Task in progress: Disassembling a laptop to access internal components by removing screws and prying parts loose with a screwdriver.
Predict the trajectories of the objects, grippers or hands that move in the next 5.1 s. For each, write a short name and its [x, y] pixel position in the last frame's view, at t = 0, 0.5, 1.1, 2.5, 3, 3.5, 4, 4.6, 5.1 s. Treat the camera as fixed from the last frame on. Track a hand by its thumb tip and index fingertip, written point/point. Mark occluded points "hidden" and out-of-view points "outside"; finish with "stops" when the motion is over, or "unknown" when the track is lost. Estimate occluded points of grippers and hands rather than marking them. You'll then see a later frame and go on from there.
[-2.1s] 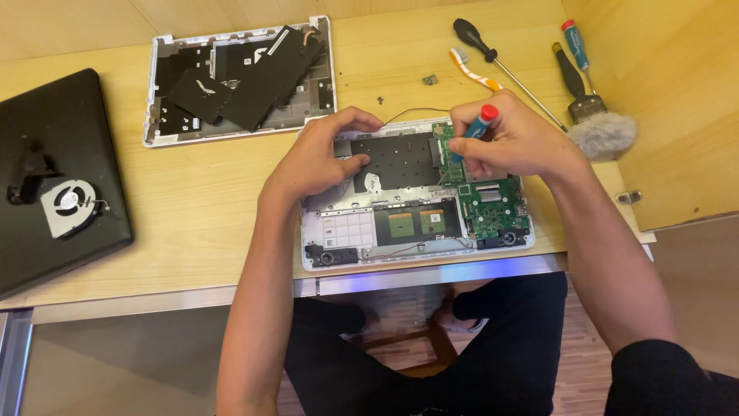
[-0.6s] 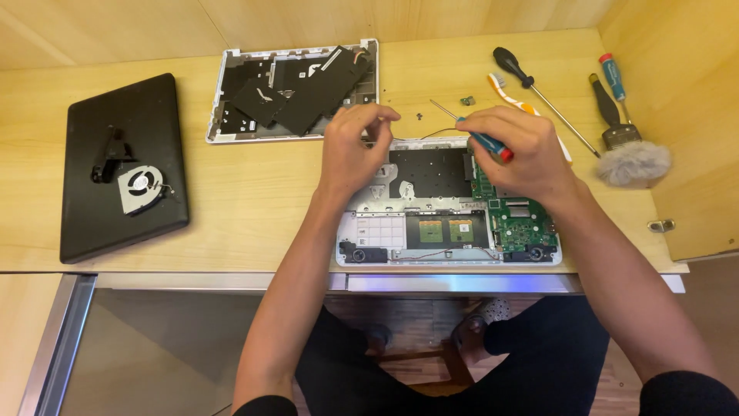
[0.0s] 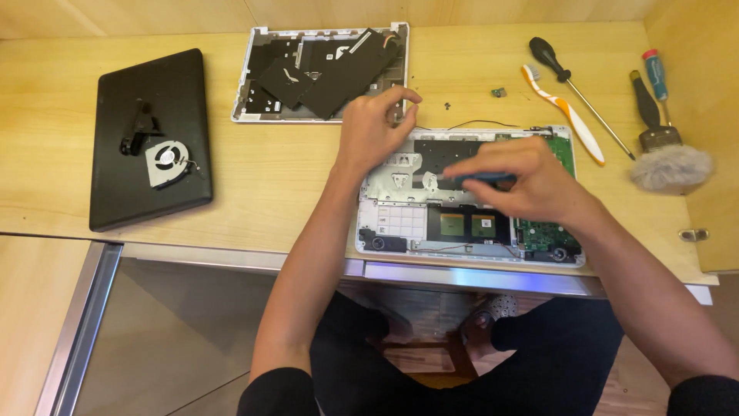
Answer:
small teal screwdriver with red cap: [476, 177] [424, 217] [419, 219] [414, 222] [419, 227] [425, 223] [425, 222] [412, 221] [415, 221]
left hand: [413, 111]/[418, 105] [416, 119]/[418, 112] [429, 129]/[417, 128] [450, 140]/[416, 133] stops
right hand: [465, 182]/[449, 179] [420, 217]/[420, 220] [408, 219]/[412, 224] [405, 223]/[414, 228] [412, 228]/[429, 236] [415, 224]/[423, 229] [415, 225]/[420, 227] [408, 219]/[428, 225] [411, 218]/[431, 226]

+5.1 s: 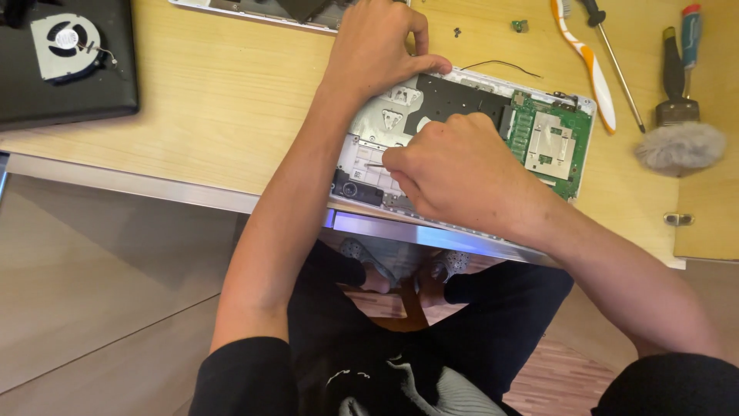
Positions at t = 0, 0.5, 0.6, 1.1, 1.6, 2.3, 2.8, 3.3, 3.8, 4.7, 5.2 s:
small teal screwdriver with red cap: [402, 169] [417, 177] [413, 176] [400, 171] [645, 86] [642, 55] stops
black-handled dusting brush with fluffy bristles: [677, 111] [677, 111] [677, 111] [677, 111] [677, 111] [700, 102] [640, 58] [378, 130] [362, 163] [325, 117] [343, 150]
left hand: [455, 75]/[416, 59] [456, 74]/[417, 60] [455, 75]/[416, 60] [455, 73]/[417, 60] [452, 72]/[419, 58] [449, 62]/[417, 55] [449, 65]/[417, 56] [445, 52]/[418, 54] [436, 21]/[427, 21] [432, 24]/[422, 25] [434, 25]/[424, 27]
right hand: [399, 165]/[419, 177] [408, 175]/[408, 180] [405, 177]/[403, 180] [395, 174]/[409, 181] [631, 78]/[628, 72] [659, 96]/[688, 95] [582, 67]/outside [398, 135]/[385, 131] [394, 170]/[379, 179] [348, 134]/[347, 123] [382, 161]/[374, 162]

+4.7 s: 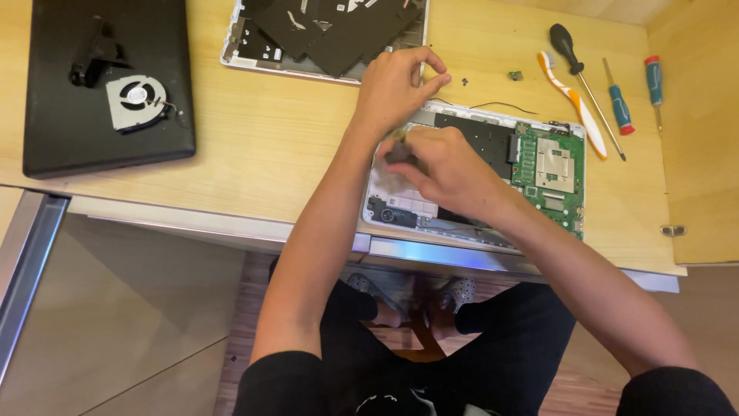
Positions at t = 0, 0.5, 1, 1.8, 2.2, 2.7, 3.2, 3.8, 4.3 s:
black-handled dusting brush with fluffy bristles: [398, 153] [399, 179] [390, 194] [641, 80] [490, 143] [458, 182] [698, 145] [703, 148] [694, 136]
left hand: [446, 78]/[438, 79] [448, 78]/[439, 80] [450, 78]/[440, 81] [451, 78]/[443, 82] [448, 89]/[440, 81] [437, 83]/[437, 81] [430, 80]/[437, 79] stops
right hand: [387, 169]/[386, 160] [413, 192]/[405, 194] [407, 204]/[402, 194] [607, 70]/[621, 80] [435, 156]/[437, 144] [419, 190]/[410, 188] [568, 137]/[564, 144] [578, 136]/[574, 137] [550, 116]/[545, 122]

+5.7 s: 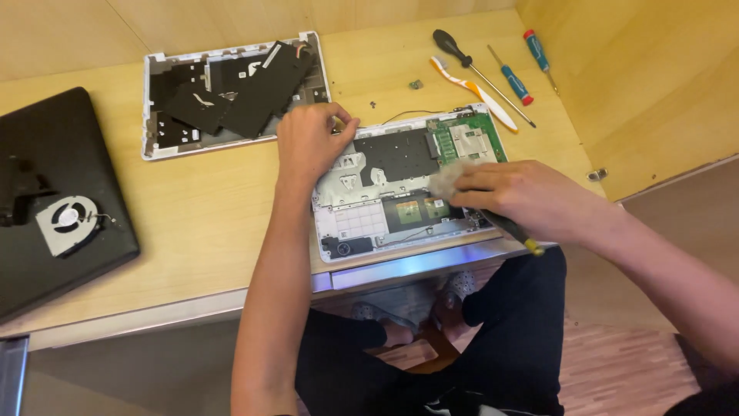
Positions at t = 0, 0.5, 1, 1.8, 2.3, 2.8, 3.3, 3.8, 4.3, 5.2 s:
black-handled dusting brush with fluffy bristles: [476, 205] [504, 190] [512, 232] [526, 150] [505, 156] [499, 135] [529, 149] [454, 118] [407, 141] [375, 156]
left hand: [356, 122]/[348, 126] [353, 120]/[346, 125] [353, 122]/[346, 130] [366, 132]/[350, 130] [366, 132]/[351, 133] [369, 132]/[351, 134] [373, 137]/[358, 137] [372, 135]/[357, 135] [371, 136]/[357, 137] [345, 98]/[352, 125]
right hand: [488, 210]/[463, 206] [509, 197]/[472, 213] [516, 245]/[480, 246] [503, 172]/[515, 179] [486, 181]/[475, 179] [492, 130]/[479, 133] [507, 158]/[515, 162] [434, 116]/[434, 110] [397, 146]/[400, 133] [370, 150]/[371, 137]

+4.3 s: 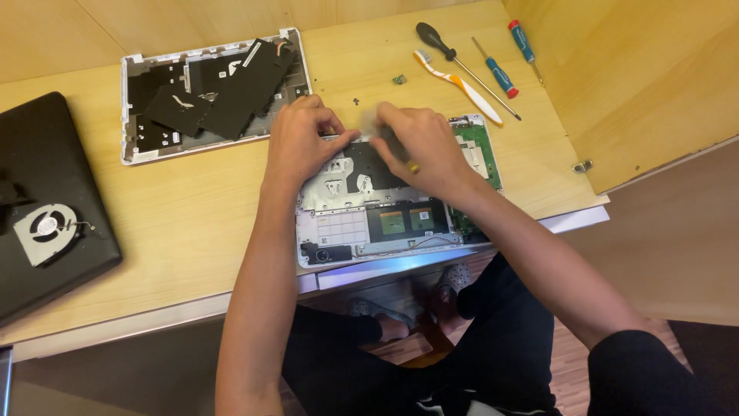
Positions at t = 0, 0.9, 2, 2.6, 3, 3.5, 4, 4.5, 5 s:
black-handled dusting brush with fluffy bristles: [389, 139] [357, 155] [391, 103] [395, 110] [413, 99] [422, 102] [430, 82] [421, 97] [411, 101]
left hand: [354, 134]/[340, 135] [325, 96]/[334, 123] [279, 80]/[313, 93] [293, 80]/[316, 94] [311, 88]/[317, 99] [315, 90]/[322, 106] [325, 98]/[327, 112] [346, 118]/[336, 117] [351, 132]/[337, 132]
right hand: [380, 144]/[381, 131] [353, 149]/[353, 135] [379, 99]/[391, 112] [375, 121]/[369, 105] [394, 116]/[392, 108] [405, 117]/[404, 112] [407, 89]/[406, 84] [399, 102]/[401, 98] [396, 107]/[395, 100]

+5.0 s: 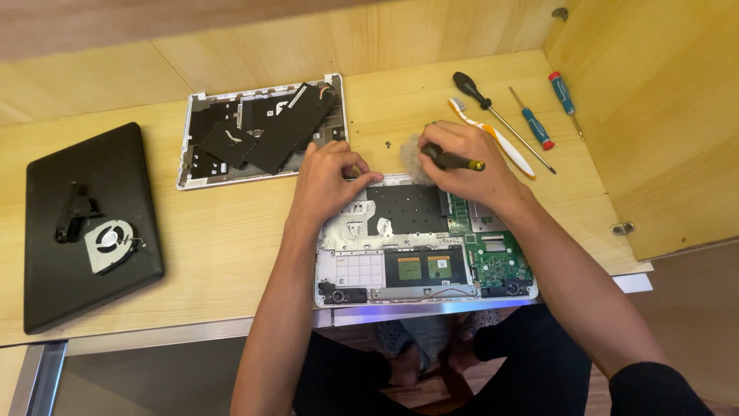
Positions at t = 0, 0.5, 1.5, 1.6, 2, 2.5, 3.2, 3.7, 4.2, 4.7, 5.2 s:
black-handled dusting brush with fluffy bristles: [438, 158] [472, 153] [481, 180] [499, 236] [545, 221] [604, 194] [571, 174] [585, 185] stops
tiny green circuit board: [432, 126] [432, 126] [432, 126] [432, 126] [432, 126] [432, 126] [432, 126] [439, 125] [495, 150] stops
orange and white toothbrush: [493, 135] [493, 135] [493, 135] [493, 135] [493, 135] [493, 135] [494, 129] [490, 124] stops
left hand: [380, 178]/[367, 177] [380, 178]/[364, 180] [382, 179]/[364, 180] [382, 179]/[364, 179] [386, 185]/[369, 183] [381, 178]/[358, 184] [350, 146]/[348, 150] stops
right hand: [424, 160]/[424, 154] [443, 160]/[448, 160] [441, 189]/[435, 188] [464, 249]/[456, 250] [518, 227]/[526, 234] [577, 157]/[592, 192] [539, 149]/[548, 141] [448, 132]/[442, 122] [505, 155]/[500, 146] [506, 156]/[499, 147] [498, 155]/[494, 150]

